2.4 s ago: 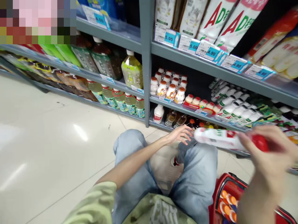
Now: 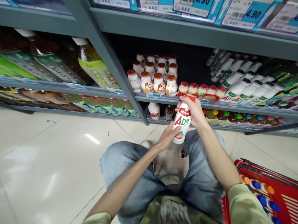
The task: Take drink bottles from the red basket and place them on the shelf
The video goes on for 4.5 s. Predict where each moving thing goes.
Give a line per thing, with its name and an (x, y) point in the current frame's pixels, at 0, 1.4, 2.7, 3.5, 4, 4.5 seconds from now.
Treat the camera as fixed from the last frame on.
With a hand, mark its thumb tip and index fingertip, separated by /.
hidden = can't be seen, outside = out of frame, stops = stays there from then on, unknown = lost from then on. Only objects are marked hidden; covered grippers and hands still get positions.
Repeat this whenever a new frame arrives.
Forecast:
white AD strawberry milk bottle with red cap: (183, 121) (179, 133) (178, 133) (172, 132) (179, 127) (175, 130)
left hand: (178, 124)/(182, 124) (171, 127)/(188, 141) (171, 131)/(186, 133) (165, 125)/(182, 130) (179, 123)/(181, 118) (175, 126)/(182, 126)
right hand: (178, 97)/(182, 100) (182, 94)/(176, 106) (178, 96)/(174, 107) (181, 94)/(168, 107) (184, 94)/(174, 107) (179, 97)/(169, 108)

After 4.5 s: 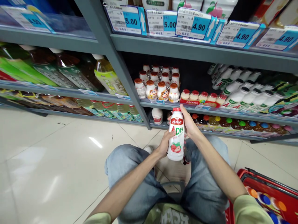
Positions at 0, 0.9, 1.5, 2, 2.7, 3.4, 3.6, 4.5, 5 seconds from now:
white AD strawberry milk bottle with red cap: (176, 135) (173, 138) (172, 139) (183, 137) (180, 130) (208, 123) outside outside outside
left hand: (177, 131)/(183, 131) (175, 137)/(176, 131) (172, 133)/(180, 134) (180, 144)/(184, 127) (185, 140)/(177, 121) (177, 131)/(185, 127) (180, 134)/(187, 130) unknown
right hand: (181, 103)/(171, 113) (174, 108)/(172, 112) (172, 111)/(168, 115) (191, 114)/(188, 110) (177, 110)/(179, 111) (210, 126)/(223, 110) outside outside (243, 11)/outside

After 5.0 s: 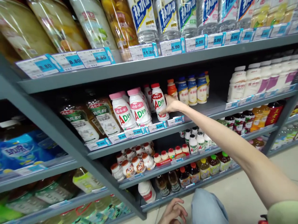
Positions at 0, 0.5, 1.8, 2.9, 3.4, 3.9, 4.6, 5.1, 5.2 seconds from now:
white AD strawberry milk bottle with red cap: hidden hidden hidden hidden hidden (243, 214) (145, 197) (156, 200) (159, 198)
left hand: (180, 210)/(183, 204) (181, 215)/(184, 207) (184, 220)/(187, 210) outside outside (175, 209)/(181, 205) (137, 212)/(140, 208) (159, 199)/(172, 201) (161, 201)/(171, 201)
right hand: (159, 116)/(161, 101) (156, 117)/(158, 108) unknown

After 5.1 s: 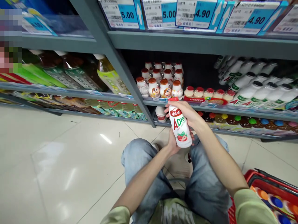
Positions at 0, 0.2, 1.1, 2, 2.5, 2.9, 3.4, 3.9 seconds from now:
left hand: (178, 124)/(192, 130) (177, 125)/(189, 130) (174, 126)/(185, 131) (174, 125)/(187, 131) (174, 126)/(187, 131) stops

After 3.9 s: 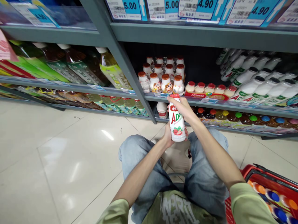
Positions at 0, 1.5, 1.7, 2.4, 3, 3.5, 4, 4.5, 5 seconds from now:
left hand: (174, 120)/(186, 127) (175, 120)/(187, 126) (174, 120)/(186, 126) (174, 120)/(184, 123) (173, 121)/(182, 119) stops

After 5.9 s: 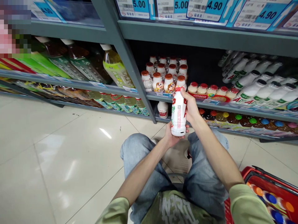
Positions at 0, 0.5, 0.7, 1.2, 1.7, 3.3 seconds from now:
white AD strawberry milk bottle with red cap: (179, 113) (180, 114) (180, 115) (180, 115) (180, 115) (187, 124)
right hand: (181, 86)/(177, 94) (179, 89)/(183, 96) (178, 92)/(182, 96) (175, 94)/(181, 96) (177, 94)/(183, 97) (181, 95)/(180, 101)

